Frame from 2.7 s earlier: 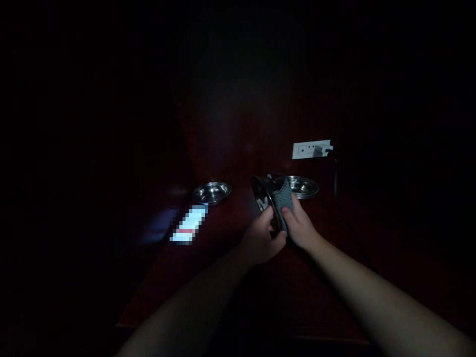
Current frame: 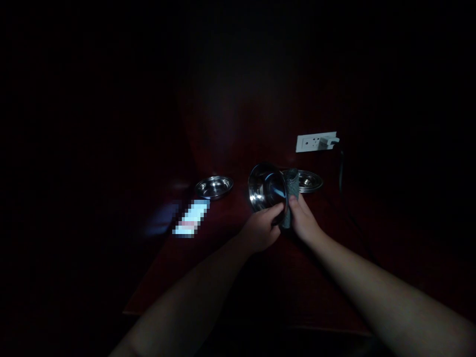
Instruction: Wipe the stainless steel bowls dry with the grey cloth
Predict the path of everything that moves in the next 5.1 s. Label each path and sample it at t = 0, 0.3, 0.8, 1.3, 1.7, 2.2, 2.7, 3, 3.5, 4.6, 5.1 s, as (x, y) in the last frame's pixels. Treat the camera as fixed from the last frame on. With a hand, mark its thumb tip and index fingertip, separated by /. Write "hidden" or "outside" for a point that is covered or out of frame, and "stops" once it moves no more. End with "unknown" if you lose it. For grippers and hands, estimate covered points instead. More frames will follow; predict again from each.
stainless steel bowl: (268, 190) (267, 192) (267, 192) (268, 193) (268, 191) (266, 189) (267, 192) (269, 193) (270, 194) (281, 192) (265, 194)
grey cloth: (292, 194) (293, 194) (289, 194) (286, 196) (284, 197) (281, 197) (293, 186) (294, 187) (307, 182) (317, 180) (289, 187)
left hand: (279, 227)/(292, 213) (279, 229)/(292, 205) (279, 226)/(291, 203) (284, 229)/(292, 203) (286, 223)/(291, 203) (280, 209)/(277, 190) (263, 203)/(261, 182) (261, 202)/(261, 183) (246, 193)/(253, 189) (262, 201)/(271, 200) (273, 205)/(277, 197)
right hand: (290, 196)/(282, 184) (292, 194)/(283, 183) (289, 195)/(280, 186) (287, 195)/(276, 188) (283, 197)/(276, 186) (280, 199)/(277, 183) (294, 188)/(290, 181) (296, 185)/(287, 184) (304, 182)/(292, 187) (313, 181)/(302, 186) (290, 193)/(279, 190)

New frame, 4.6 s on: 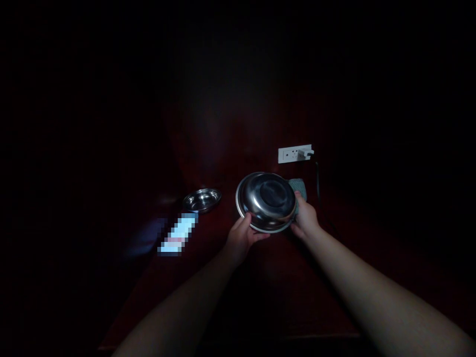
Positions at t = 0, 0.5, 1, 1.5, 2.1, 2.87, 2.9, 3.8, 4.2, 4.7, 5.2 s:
stainless steel bowl: (266, 202) (250, 206) (253, 210) (252, 211) (247, 208) (251, 202) stops
grey cloth: (297, 189) (273, 197) (264, 210) (264, 209) (261, 207) (268, 205) (268, 205) (272, 204) (274, 201) stops
left hand: (249, 212)/(257, 211) (258, 215)/(263, 208) (278, 241)/(276, 236) (275, 240)/(272, 232) (272, 238)/(268, 221) (268, 236)/(276, 221) (269, 236)/(276, 223) (268, 236)/(278, 217) (267, 236)/(277, 217) (268, 238)/(274, 217) (271, 241)/(276, 214)
right hand: (293, 190)/(285, 195) (273, 203)/(265, 200) (272, 214)/(256, 201) (265, 214)/(262, 195) (266, 212)/(259, 201) (272, 210)/(266, 191) stops

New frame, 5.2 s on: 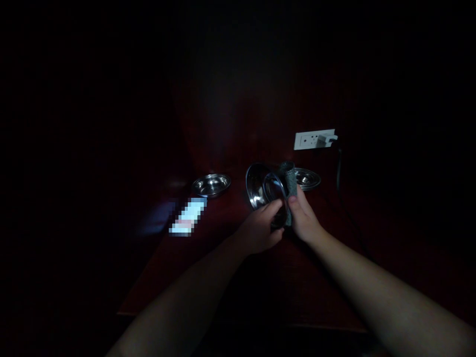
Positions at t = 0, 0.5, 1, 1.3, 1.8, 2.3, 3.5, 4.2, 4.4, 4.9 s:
stainless steel bowl: (266, 191) (268, 189) (274, 192) (271, 193) (273, 192) (284, 191) (285, 193) (277, 199) (268, 200) (245, 184)
grey cloth: (290, 189) (293, 187) (292, 186) (290, 187) (289, 191) (301, 177) (311, 173) (292, 188) (280, 194) (267, 201)
left hand: (284, 231)/(291, 203) (284, 229)/(293, 211) (290, 226)/(296, 203) (292, 231)/(294, 203) (287, 226)/(290, 198) (284, 224)/(294, 207) (280, 215)/(287, 219) (263, 202)/(275, 206) (252, 196)/(267, 194) (228, 183)/(240, 173)
right hand: (291, 197)/(283, 181) (294, 194)/(284, 179) (293, 197)/(287, 177) (294, 195)/(283, 180) (293, 195)/(279, 183) (297, 186)/(287, 188) (312, 184)/(300, 188) (294, 205)/(283, 186) (284, 214)/(273, 188) (272, 213)/(262, 190)

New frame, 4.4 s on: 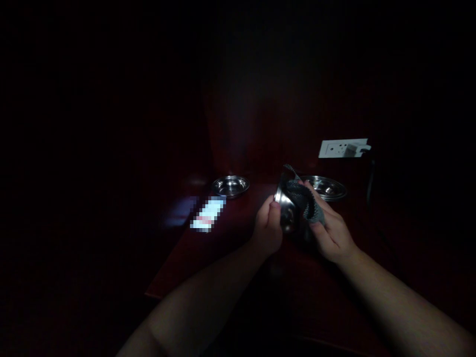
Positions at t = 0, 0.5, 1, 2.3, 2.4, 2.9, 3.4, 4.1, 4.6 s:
stainless steel bowl: (292, 206) (268, 187) (278, 192) (297, 203) (296, 203) (279, 195) (267, 181) (303, 198) (291, 206)
grey cloth: (306, 201) (290, 207) (317, 190) (324, 192) (322, 191) (285, 206) (292, 198) (330, 186) (307, 197)
left hand: (276, 201)/(290, 199) (251, 185)/(263, 176) (253, 189)/(260, 185) (277, 200)/(282, 214) (276, 201)/(283, 213) (274, 195)/(278, 189) (251, 183)/(254, 175) (284, 202)/(290, 212) (284, 201)/(292, 199)
right hand: (309, 222)/(299, 195) (294, 219)/(285, 195) (320, 198)/(305, 194) (323, 200)/(317, 182) (321, 203)/(314, 183) (292, 226)/(282, 201) (299, 211)/(291, 191) (334, 190)/(319, 191) (310, 210)/(303, 188)

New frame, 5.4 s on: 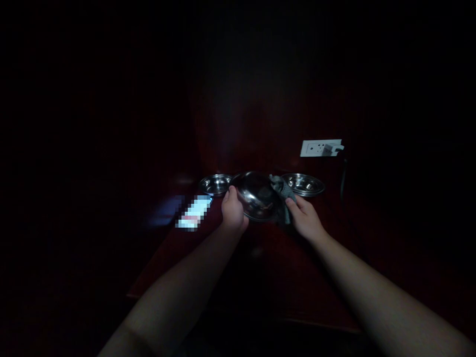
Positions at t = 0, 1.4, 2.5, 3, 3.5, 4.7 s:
stainless steel bowl: (254, 196) (278, 199) (276, 203) (263, 197) (263, 194) (262, 192)
grey cloth: (282, 198) (298, 191) (286, 190) (279, 201) (280, 202) (278, 206)
left hand: (233, 186)/(239, 185) (258, 197)/(266, 211) (265, 202)/(277, 211) (251, 197)/(266, 194) (251, 196)/(265, 200) (257, 198)/(266, 202)
right hand: (286, 199)/(278, 195) (301, 190)/(293, 194) (290, 201)/(282, 187) (282, 210)/(273, 190) (282, 202)/(274, 193) (279, 206)/(272, 212)

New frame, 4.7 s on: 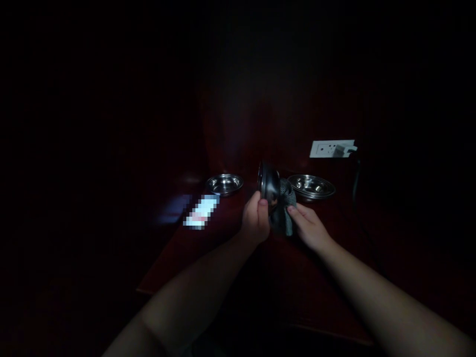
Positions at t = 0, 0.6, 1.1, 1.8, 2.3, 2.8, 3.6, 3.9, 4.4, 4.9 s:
stainless steel bowl: (270, 193) (283, 195) (292, 197) (269, 197) (265, 194) (280, 196) (290, 204) stops
grey cloth: (286, 207) (296, 203) (312, 184) (278, 199) (283, 206) (292, 198) (306, 185) (307, 185) (304, 185) (302, 194)
left hand: (265, 199)/(273, 203) (272, 205)/(279, 215) (279, 211)/(281, 222) (263, 198)/(273, 192) (254, 193)/(265, 192) (264, 198)/(273, 209) (279, 207)/(274, 222) (279, 207)/(275, 222) (279, 208)/(278, 222) (280, 209)/(281, 222)
right hand: (287, 207)/(279, 213) (298, 197)/(289, 202) (314, 194)/(305, 202) (285, 218)/(275, 196) (286, 206)/(277, 213) unknown

